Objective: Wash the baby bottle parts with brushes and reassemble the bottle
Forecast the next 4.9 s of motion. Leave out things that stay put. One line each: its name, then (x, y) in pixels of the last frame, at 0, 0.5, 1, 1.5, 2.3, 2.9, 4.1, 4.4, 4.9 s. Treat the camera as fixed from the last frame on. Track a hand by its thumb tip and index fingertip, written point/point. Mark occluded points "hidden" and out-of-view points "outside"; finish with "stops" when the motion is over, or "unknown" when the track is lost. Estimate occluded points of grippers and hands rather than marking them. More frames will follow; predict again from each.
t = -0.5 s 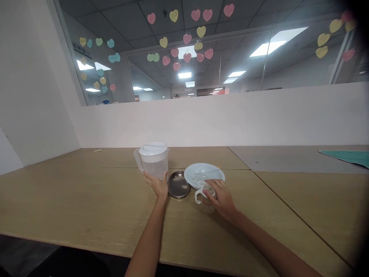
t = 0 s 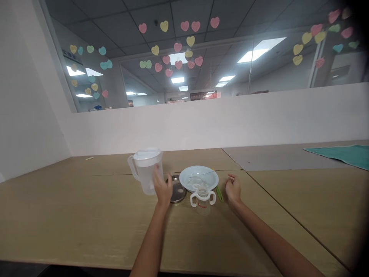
yellow sponge brush with green handle: (219, 192) (219, 183) (219, 176) (224, 166) (202, 167) (208, 170) (203, 171) (202, 173) (203, 177)
clear bottle nipple: hidden hidden hidden (193, 178) (187, 169) (176, 178) hidden hidden hidden
left hand: (170, 173)/(159, 166) (192, 178)/(192, 185) (192, 186)/(195, 187) (194, 175)/(195, 175) (189, 170)/(187, 166) (174, 178)/(175, 177) (188, 177)/(190, 171) (188, 177)/(191, 175) (188, 179)/(191, 170)
right hand: (230, 179)/(228, 174) (216, 188)/(216, 188) (219, 183)/(218, 184) (229, 177)/(225, 176) (218, 179)/(214, 175) (221, 179)/(217, 175) (219, 179)/(215, 175) (219, 180)/(214, 178) (221, 182)/(218, 181)

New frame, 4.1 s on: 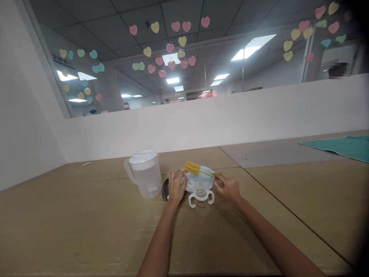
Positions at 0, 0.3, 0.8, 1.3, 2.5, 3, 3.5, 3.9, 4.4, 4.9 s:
yellow sponge brush with green handle: (201, 172) (200, 174) (201, 178) (200, 180) (198, 175) (197, 174) (200, 171) (205, 167) (208, 164) (201, 173)
clear bottle cap: (183, 178) (184, 178) (186, 177) (188, 178) (183, 173) (177, 173) (174, 183) (173, 182) (172, 181) hidden
thin clear bottle straw: hidden hidden hidden hidden hidden hidden hidden hidden (192, 176) (182, 171)
left hand: (186, 179)/(188, 173) (186, 179)/(188, 177) (186, 181)/(188, 172) (187, 184)/(191, 173) (189, 177)/(184, 166) (177, 171)/(178, 173) (171, 185)/(170, 181) (179, 177)/(182, 173) (194, 177)/(195, 174) (184, 172)/(181, 168)
right hand: (217, 179)/(212, 175) (216, 181)/(212, 178) (219, 182)/(216, 181) (218, 183)/(214, 182) (219, 181)/(209, 175) (218, 180)/(209, 174) (220, 179)/(211, 173) (221, 176)/(215, 171) (223, 174)/(219, 170) (217, 180)/(213, 177)

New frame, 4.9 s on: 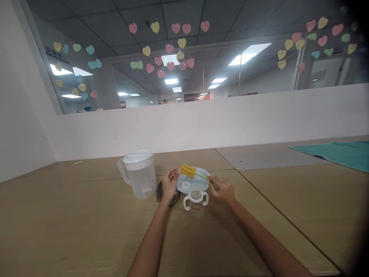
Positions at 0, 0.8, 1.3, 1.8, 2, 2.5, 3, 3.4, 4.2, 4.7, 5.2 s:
yellow sponge brush with green handle: (196, 174) (193, 183) (195, 180) (195, 177) (193, 180) (194, 180) (196, 177) (197, 176) (200, 173) stops
thin clear bottle straw: (178, 172) (173, 173) (173, 175) (173, 175) (172, 175) (173, 175) (169, 176) (165, 184) hidden hidden hidden
left hand: (179, 173)/(177, 169) (171, 170)/(170, 170) (169, 173)/(172, 172) (173, 175)/(170, 170) (172, 174)/(168, 170) (172, 174)/(169, 170) (169, 176)/(168, 173) (163, 185)/(165, 183) (186, 185)/(188, 187) (188, 186)/(190, 180) (191, 185)/(192, 183)

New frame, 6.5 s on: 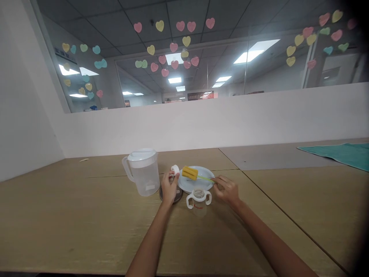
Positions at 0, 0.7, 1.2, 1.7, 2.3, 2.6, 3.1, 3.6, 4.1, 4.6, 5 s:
baby bottle with white handles: (199, 202) (199, 202) (199, 202) (199, 202) (199, 202) (212, 206) (190, 183) (175, 179) (179, 178) (174, 175) (178, 178)
yellow sponge brush with green handle: (198, 176) (200, 175) (201, 175) (201, 176) (202, 173) (203, 172) (208, 165) (198, 180) (197, 183) (199, 179) (216, 160)
white bottle collar ring: (175, 170) (168, 182) (167, 183) (167, 186) stops
left hand: (177, 174)/(176, 173) (167, 186)/(165, 184) (167, 185)/(164, 185) (166, 183)/(166, 183) (201, 193)/(202, 187) (220, 211)/(210, 186) (192, 180)/(185, 171) (183, 180)/(179, 170) (187, 184)/(194, 175) (181, 179)/(187, 171) (182, 176)/(174, 169)
right hand: (217, 182)/(211, 180) (219, 182)/(213, 179) (218, 181)/(213, 179) (218, 182)/(212, 180) (219, 181)/(213, 178) (220, 180)/(214, 178) (223, 178)/(218, 174) (218, 185)/(212, 182) (213, 187)/(207, 185) (221, 183)/(215, 182) (230, 176)/(226, 170)

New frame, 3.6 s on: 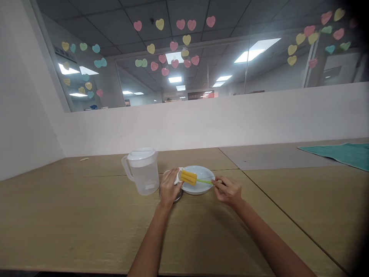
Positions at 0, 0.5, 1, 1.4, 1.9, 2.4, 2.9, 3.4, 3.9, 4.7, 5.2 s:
baby bottle with white handles: (175, 178) (179, 177) (174, 174) (178, 178) (201, 199) (199, 201) stops
yellow sponge brush with green handle: (197, 180) (196, 183) (199, 179) (216, 160) (220, 183) (216, 199) stops
clear bottle nipple: hidden hidden hidden hidden hidden hidden hidden hidden (171, 173) (189, 181) (185, 180)
thin wire straw brush: hidden hidden hidden (199, 178) (199, 178) (199, 178) (199, 178) (199, 178) (199, 178) (203, 175) (188, 168)
left hand: (182, 180)/(179, 169) (186, 184)/(193, 175) (181, 178)/(187, 171) (181, 176)/(174, 168) (209, 200)/(199, 180) (187, 184)/(186, 177) (173, 187)/(174, 185) (174, 184)/(174, 185) (171, 175)/(172, 173) (189, 183)/(189, 183) (185, 183)/(188, 184)
right hand: (218, 184)/(212, 182) (212, 187)/(207, 184) (221, 183)/(215, 182) (230, 175)/(226, 169) (222, 190)/(219, 183) (214, 193)/(213, 186) (214, 193)/(213, 186) (210, 188)/(213, 178) (219, 183)/(215, 176) (211, 175)/(208, 174) (190, 165)/(188, 166)

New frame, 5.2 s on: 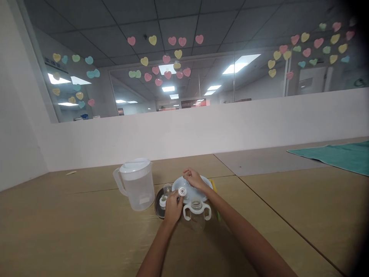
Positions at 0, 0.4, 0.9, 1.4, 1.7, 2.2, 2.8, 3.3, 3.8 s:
thin wire straw brush: (185, 178) (195, 169) (187, 178) (186, 179) (186, 180) (186, 179) (186, 180) (181, 181) (181, 181)
right hand: (187, 175)/(185, 176) (192, 161)/(195, 175) (183, 169)/(189, 183) (182, 170)/(189, 185) (182, 171)/(188, 183) (183, 169)/(189, 184) (181, 173)/(184, 183) (176, 182)/(183, 190) (179, 183)/(179, 185)

